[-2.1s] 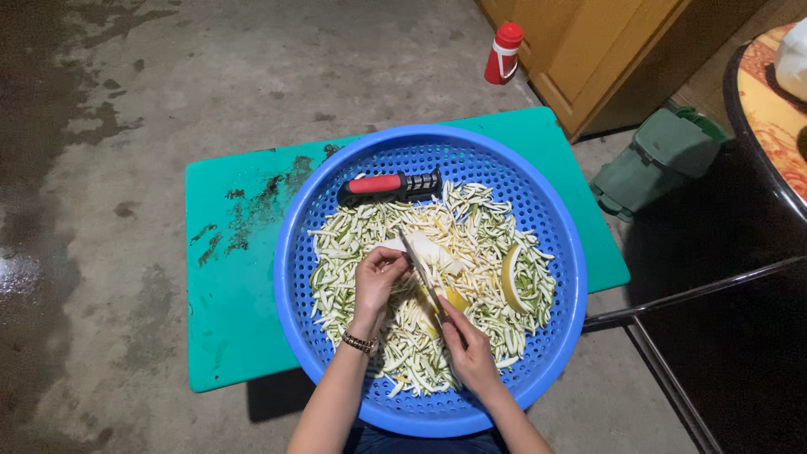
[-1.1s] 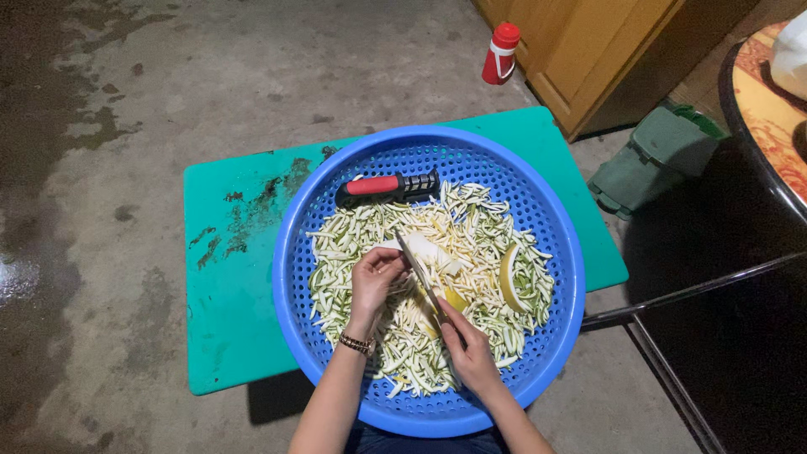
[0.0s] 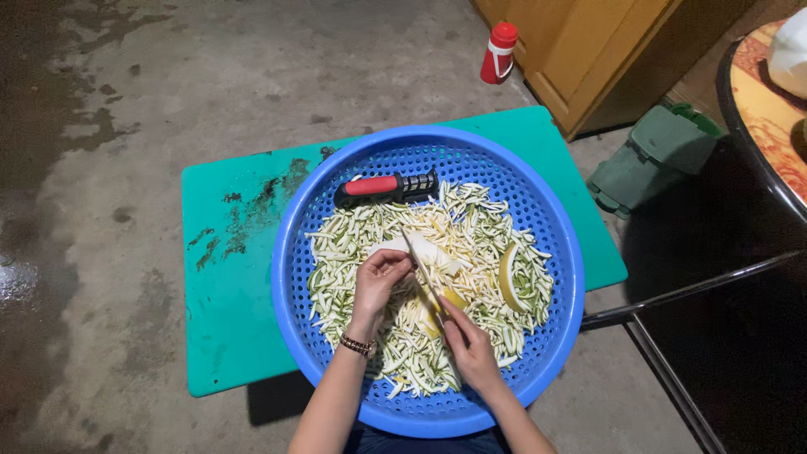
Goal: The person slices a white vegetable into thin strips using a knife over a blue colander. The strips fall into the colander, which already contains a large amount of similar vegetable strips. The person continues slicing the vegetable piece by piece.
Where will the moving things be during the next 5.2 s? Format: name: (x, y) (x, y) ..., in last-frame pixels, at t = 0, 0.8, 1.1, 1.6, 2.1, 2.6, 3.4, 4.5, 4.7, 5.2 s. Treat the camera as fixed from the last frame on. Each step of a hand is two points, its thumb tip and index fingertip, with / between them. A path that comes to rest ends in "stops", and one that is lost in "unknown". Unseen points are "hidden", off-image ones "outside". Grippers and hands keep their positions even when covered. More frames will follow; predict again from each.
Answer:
kitchen knife with wooden handle: (427, 279) (429, 276) (454, 263) (466, 266) (470, 266) (495, 271) (469, 246) (418, 277) stops
small scrap of pomelo peel: (412, 262) (427, 278) hidden hidden hidden hidden hidden hidden hidden hidden
long white and yellow pomelo peel strip: (406, 245) (406, 245) (406, 245) (431, 270) (427, 250) (443, 302) (421, 287) (376, 258) (374, 259) (370, 267)
left hand: (405, 262)/(406, 256) (420, 281)/(419, 277) (406, 263)/(411, 255) (432, 253)/(432, 248) (402, 252)/(402, 237) (410, 273)/(403, 262) (436, 290)/(429, 280) (394, 257)/(381, 241) (388, 261)/(381, 248) (392, 258)/(388, 248)
right hand: (448, 324)/(444, 299) (449, 320)/(447, 296) (466, 315)/(463, 291) (474, 312)/(470, 291) (478, 312)/(474, 289) (470, 317)/(478, 287) (457, 296)/(454, 265) (432, 324)/(433, 292) stops

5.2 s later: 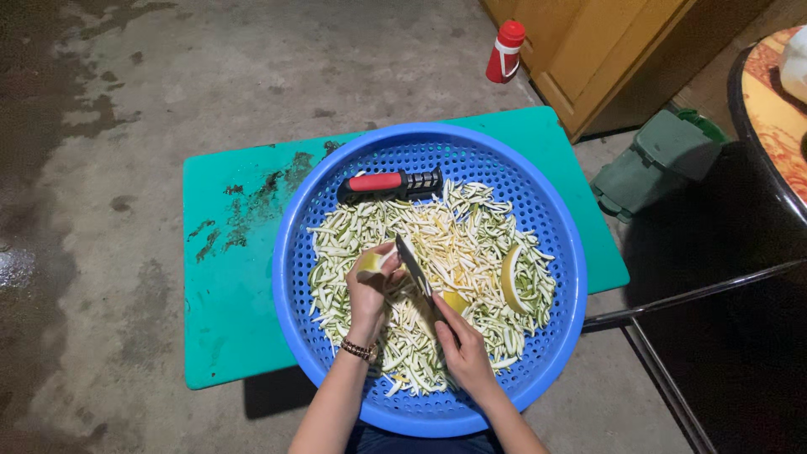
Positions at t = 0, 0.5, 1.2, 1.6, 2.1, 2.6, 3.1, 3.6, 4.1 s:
kitchen knife with wooden handle: (421, 281) (422, 280) (436, 278) (426, 278) (419, 286) (439, 277) (436, 275) (422, 283) (451, 277)
long white and yellow pomelo peel strip: (375, 265) (386, 264) (404, 272) (391, 268) (380, 262) (408, 270) (404, 273) (381, 260) (409, 273)
left hand: (395, 256)/(391, 245) (401, 262)/(394, 246) (419, 281)/(415, 259) (412, 270)/(407, 254) (392, 268)/(390, 244) (422, 278)/(422, 259) (425, 278)/(422, 264) (402, 265)/(393, 246) (425, 277)/(420, 264)
right hand: (438, 324)/(436, 296) (439, 323)/(438, 296) (449, 317)/(449, 291) (441, 322)/(441, 295) (436, 328)/(434, 300) (451, 316)/(452, 290) (449, 317)/(449, 288) (439, 327)/(439, 297) (456, 315)/(457, 285)

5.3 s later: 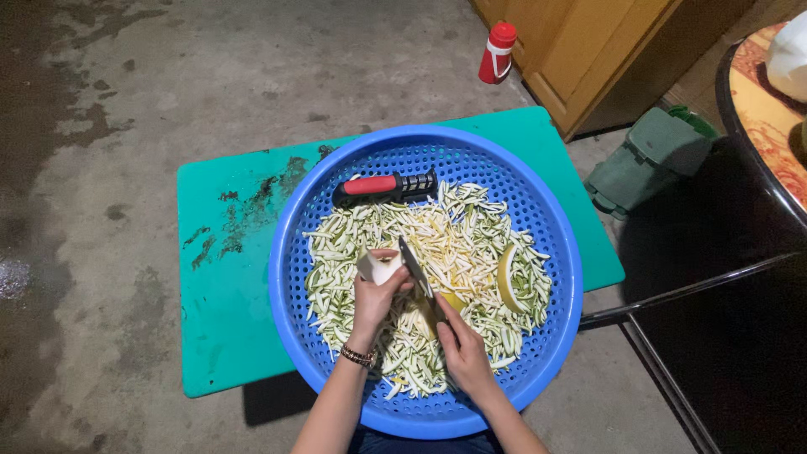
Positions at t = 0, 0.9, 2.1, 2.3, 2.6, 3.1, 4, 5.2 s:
kitchen knife with wooden handle: (422, 282) (433, 275) (441, 277) (421, 286) (428, 280) (424, 284) (421, 284) (444, 272)
long white and yellow pomelo peel strip: (381, 267) (394, 271) (396, 272) (375, 266) (378, 266) (376, 266) (369, 265) (399, 273)
left hand: (405, 268)/(397, 252) (421, 279)/(415, 263) (423, 282)/(420, 265) (403, 268)/(396, 251) (412, 274)/(407, 260) (406, 270)/(401, 254) (399, 265)/(392, 252) (428, 285)/(423, 274)
right hand: (440, 325)/(440, 296) (447, 316)/(449, 287) (452, 319)/(454, 288) (439, 328)/(440, 297) (443, 324)/(445, 293) (441, 327)/(443, 295) (439, 328)/(440, 296) (453, 316)/(454, 286)

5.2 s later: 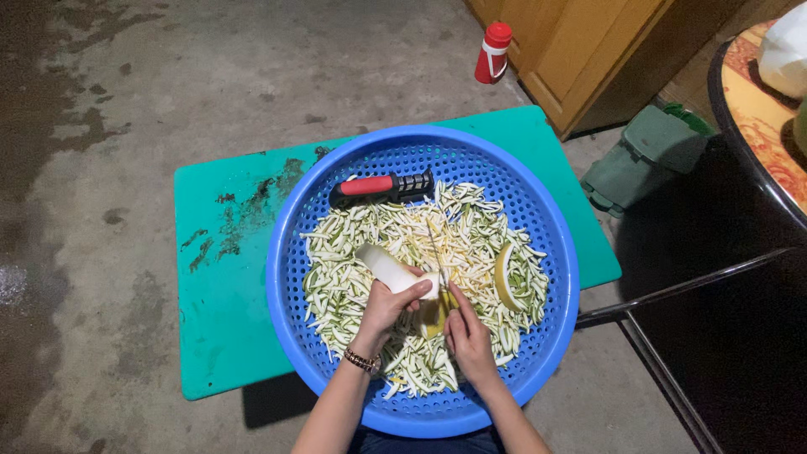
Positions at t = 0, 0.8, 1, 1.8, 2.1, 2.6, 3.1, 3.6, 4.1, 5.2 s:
kitchen knife with wooden handle: (441, 272) (441, 275) (430, 279) (430, 279) (422, 284) (428, 280) (418, 286) (439, 275) (421, 284) (417, 285)
long white and yellow pomelo peel strip: (396, 274) (396, 273) (383, 267) (383, 271) (369, 271) (381, 267) (365, 267) (397, 273) (373, 269) (366, 270)
left hand: (425, 285)/(420, 275) (423, 280)/(420, 274) (414, 273)/(407, 265) (416, 277)/(417, 278) (405, 272)/(407, 274) (412, 272)/(407, 262) (395, 266)/(392, 261) (425, 282)/(422, 271) (404, 272)/(397, 259) (397, 268)/(401, 270)
right hand: (450, 315)/(451, 286) (449, 316)/(451, 286) (446, 322)/(446, 292) (446, 323)/(447, 292) (439, 328)/(440, 295) (443, 323)/(444, 291) (436, 328)/(436, 297) (452, 316)/(453, 287) (438, 327)/(439, 296) (436, 329)/(436, 297)

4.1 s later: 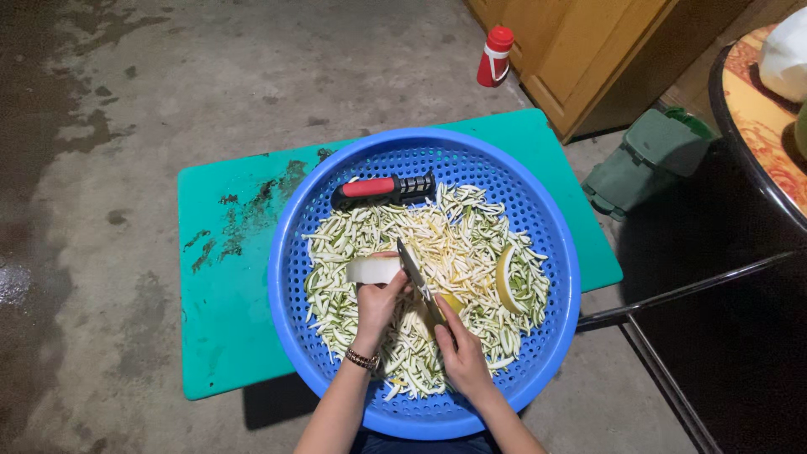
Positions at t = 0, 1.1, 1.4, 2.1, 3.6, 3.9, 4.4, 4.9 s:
kitchen knife with wooden handle: (422, 285) (418, 286) (435, 279) (424, 284) (421, 285) (439, 277) (423, 285) (444, 273)
long white and yellow pomelo peel strip: (375, 270) (367, 271) (391, 276) (375, 270) (368, 272) (399, 279) (376, 267) (407, 280)
left hand: (405, 273)/(398, 260) (399, 269)/(402, 271) (424, 283)/(425, 281) (406, 272)/(410, 275) (402, 271)/(408, 273) (428, 286)/(427, 286) (405, 269)/(409, 273) (432, 288)/(429, 284)
right hand: (438, 328)/(440, 297) (436, 330)/(437, 299) (446, 321)/(449, 290) (439, 327)/(440, 296) (436, 329)/(437, 297) (448, 319)/(450, 289) (439, 327)/(439, 297) (451, 316)/(453, 287)

